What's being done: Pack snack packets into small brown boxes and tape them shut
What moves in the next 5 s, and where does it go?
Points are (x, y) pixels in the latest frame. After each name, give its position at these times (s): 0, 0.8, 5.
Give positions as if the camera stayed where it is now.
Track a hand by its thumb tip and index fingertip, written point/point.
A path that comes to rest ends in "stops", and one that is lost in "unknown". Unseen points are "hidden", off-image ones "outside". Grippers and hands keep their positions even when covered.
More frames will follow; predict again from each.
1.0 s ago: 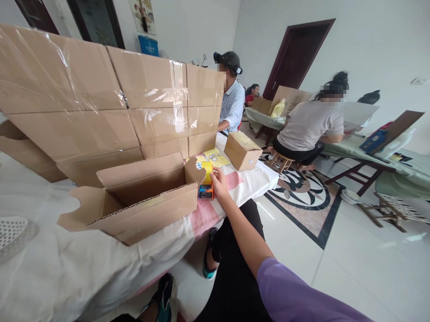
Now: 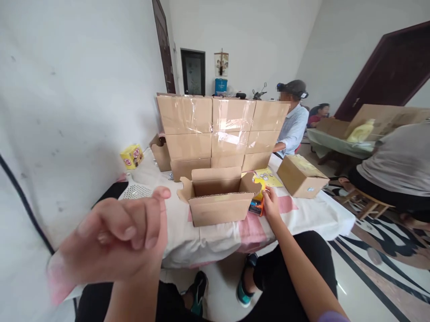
orange and blue tape dispenser with yellow tape: (257, 199) (257, 197) (298, 193)
left hand: (63, 234)/(118, 246) (146, 191)/(147, 200) unknown
right hand: (263, 190)/(263, 187) (263, 191)/(263, 189) (272, 166)/(269, 159)

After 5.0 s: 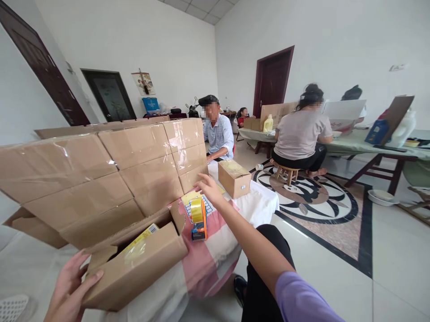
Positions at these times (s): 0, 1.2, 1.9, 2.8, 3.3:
orange and blue tape dispenser with yellow tape: (198, 218) (198, 218) (198, 218) (199, 219) (209, 229)
small brown cardboard box: hidden (151, 251) (144, 258) (142, 257) (138, 258)
right hand: (198, 184)/(195, 176) (186, 213)/(178, 209) (175, 234)/(161, 232) (193, 217)/(195, 211) (204, 216)/(202, 213)

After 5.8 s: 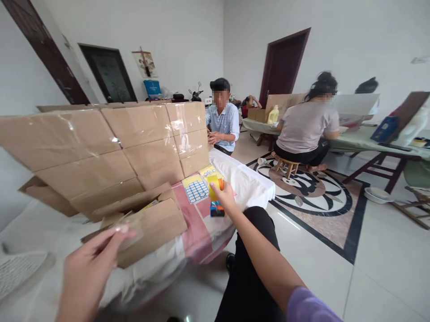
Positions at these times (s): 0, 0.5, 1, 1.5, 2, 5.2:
orange and blue tape dispenser with yellow tape: (216, 195) (206, 199) (200, 198) stops
small brown cardboard box: (140, 228) (140, 228) (140, 228) (138, 231) (144, 228) (205, 150)
small brown cardboard box: (48, 197) (48, 197) (48, 197) (48, 197) (48, 197) outside
strip of clear tape: (165, 219) (161, 227) (146, 232) (141, 223) (137, 213) hidden
left hand: (130, 227)/(128, 228) (131, 237)/(137, 237) (121, 235)/(118, 246) (124, 224)/(128, 211) (131, 233)/(139, 219) outside
right hand: (211, 182)/(213, 186) (200, 193)/(204, 184) (168, 226)/(167, 232) (135, 210)/(137, 214) (142, 207)/(144, 207) (176, 230)/(173, 201)

